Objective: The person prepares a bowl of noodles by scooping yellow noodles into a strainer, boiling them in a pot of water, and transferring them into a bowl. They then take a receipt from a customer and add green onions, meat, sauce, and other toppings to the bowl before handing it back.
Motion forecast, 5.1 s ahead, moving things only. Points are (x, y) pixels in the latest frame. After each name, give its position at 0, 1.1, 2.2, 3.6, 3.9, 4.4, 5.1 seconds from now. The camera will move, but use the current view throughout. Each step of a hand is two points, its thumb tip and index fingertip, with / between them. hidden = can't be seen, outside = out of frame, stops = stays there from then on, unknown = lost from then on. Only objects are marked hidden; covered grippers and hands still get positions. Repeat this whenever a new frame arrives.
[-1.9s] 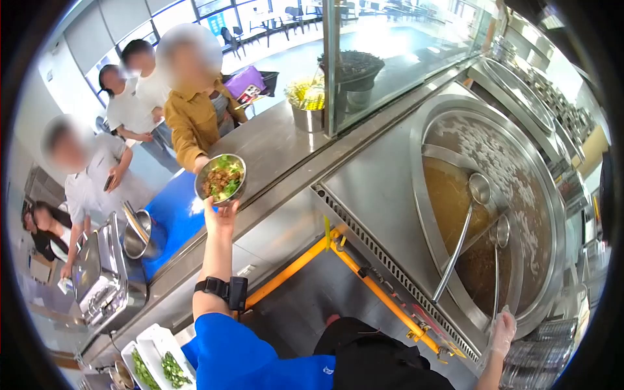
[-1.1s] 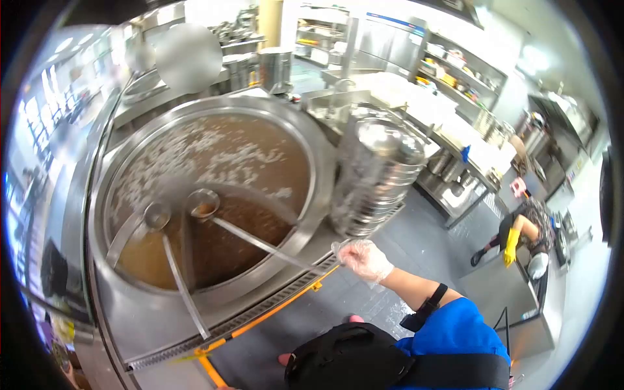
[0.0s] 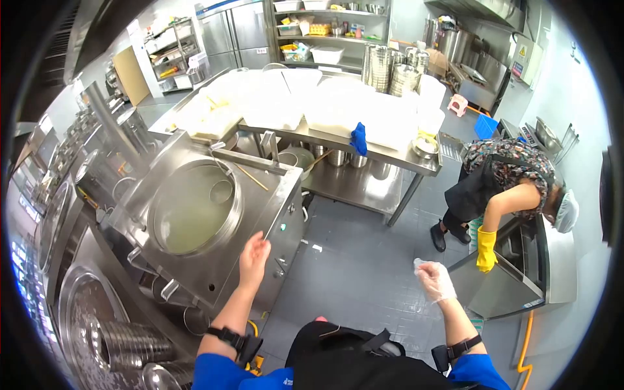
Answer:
perforated steel noodle strainer: (287, 160) (287, 109) (207, 112) (204, 126) (203, 96) (212, 51) (223, 60)
handful of yellow noodles: hidden hidden hidden (214, 116) (208, 106) (201, 62) (202, 47)
left hand: (267, 246)/(262, 235) (277, 122)/(273, 125) (180, 59)/(182, 70) (153, 87)/(140, 100) (168, 74)/(170, 83) (183, 68)/(184, 75) (204, 78)/(205, 82)
right hand: (420, 273)/(419, 271) (354, 132)/(354, 134) (221, 107)/(217, 104) (218, 117)/(213, 116) (207, 99)/(203, 97) (201, 51)/(199, 51) (203, 28)/(197, 29)

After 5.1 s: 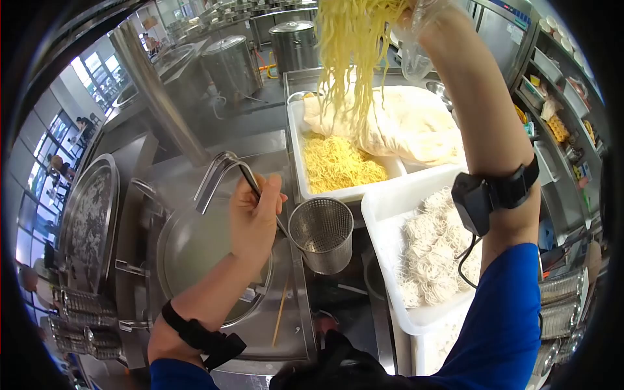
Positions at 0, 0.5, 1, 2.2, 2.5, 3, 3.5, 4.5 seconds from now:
perforated steel noodle strainer: (321, 234) (294, 283) (180, 365) (148, 320) (151, 316) (153, 300) (192, 280) (189, 294)
handful of yellow noodles: (353, 41) (297, 230) (181, 374) (147, 324) (150, 320) (152, 304) (191, 286) hidden
left hand: (275, 178)/(270, 193) (187, 254)/(187, 270) unknown
right hand: outside (284, 250)/(267, 225) (136, 338)/(126, 313) (167, 330)/(160, 311) (142, 296)/(142, 293) (147, 286)/(143, 271) (230, 348)/(236, 341) (264, 329)/(266, 325)

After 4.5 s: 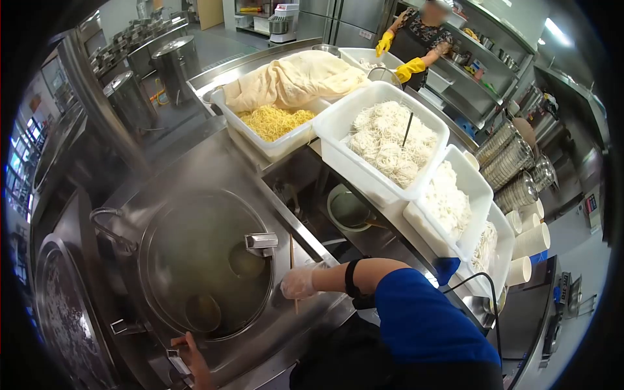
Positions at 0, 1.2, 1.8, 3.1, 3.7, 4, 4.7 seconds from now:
wooden chopstick: (293, 273) (206, 305) (208, 297) (254, 216) (231, 246) (233, 255) (247, 255)
left hand: (186, 333)/(186, 341) (192, 359)/(164, 342) (182, 348)/(174, 339) (270, 244)/(271, 237) (266, 267)/(279, 265) (267, 274)/(280, 274) (269, 284)/(281, 286)
right hand: (294, 292)/(293, 289) (199, 308)/(212, 308) (206, 301)/(208, 299) (251, 199)/(260, 213) (222, 234)/(231, 244) (225, 249)/(238, 252) (242, 266)/(243, 260)

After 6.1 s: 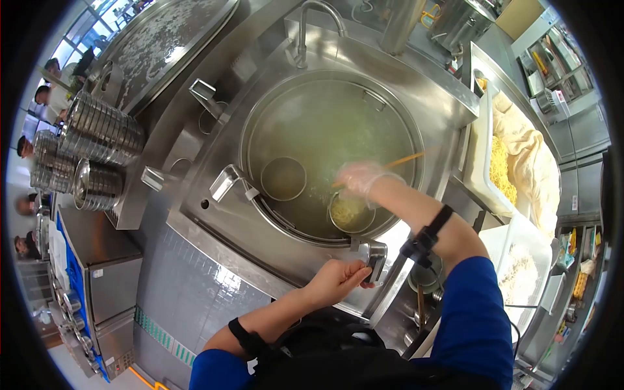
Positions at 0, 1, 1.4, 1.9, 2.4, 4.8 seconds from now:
wooden chopstick: (382, 168) (424, 170) (479, 179) (468, 185) (442, 251) (379, 276)
single yellow noodle strand: hidden (361, 197) (399, 199) (381, 213) hidden hidden
right hand: (347, 191)/(348, 185) (398, 185)/(396, 180) (450, 177)/(445, 167) (426, 202)/(419, 178) (457, 263)/(454, 267) unknown

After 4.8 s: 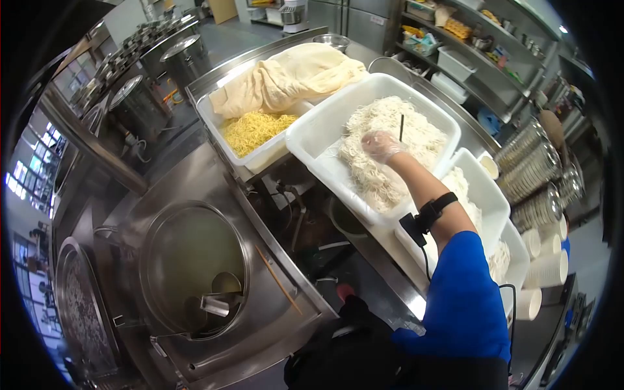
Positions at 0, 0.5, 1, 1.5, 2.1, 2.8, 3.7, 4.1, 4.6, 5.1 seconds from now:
perforated steel noodle strainer: hidden (139, 327) (280, 180) (344, 184) (264, 272) (119, 313) (162, 283) (155, 287) (160, 287) (147, 293)
handful of white noodles: (375, 156) (348, 139) (360, 112) (373, 68) (258, 324) (107, 318) (157, 285) (151, 290) (157, 289) (144, 297)

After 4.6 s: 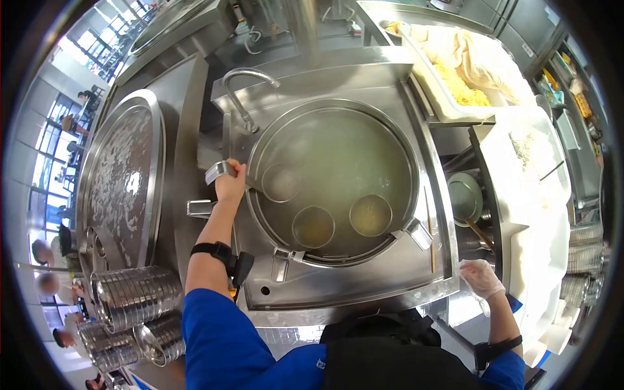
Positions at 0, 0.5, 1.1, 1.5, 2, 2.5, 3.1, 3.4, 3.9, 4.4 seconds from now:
perforated steel noodle strainer: (313, 227) (313, 227) (313, 227) (313, 227) (313, 227) (313, 227) (313, 227) (313, 227) (316, 238) (325, 244)
handful of white noodles: (280, 184) (280, 188) (270, 193) (275, 184) (281, 185) (284, 194) stops
left hand: (243, 165)/(236, 169) (239, 159)/(232, 165) (223, 161)/(216, 169) (234, 165)/(228, 168) (247, 173)/(240, 180) (236, 254)/(226, 240) (290, 365)/(289, 361) (260, 356)/(261, 352) (252, 343)/(253, 339) (290, 335)/(292, 328)
right hand: (463, 273)/(462, 271) (358, 191)/(348, 173) (287, 189)/(294, 175) (319, 166)/(320, 155) (451, 250)/(446, 252) (427, 263)/(422, 267) (343, 280)/(340, 286) (302, 242)/(288, 258) (311, 287)/(303, 287) (326, 304)/(328, 314)

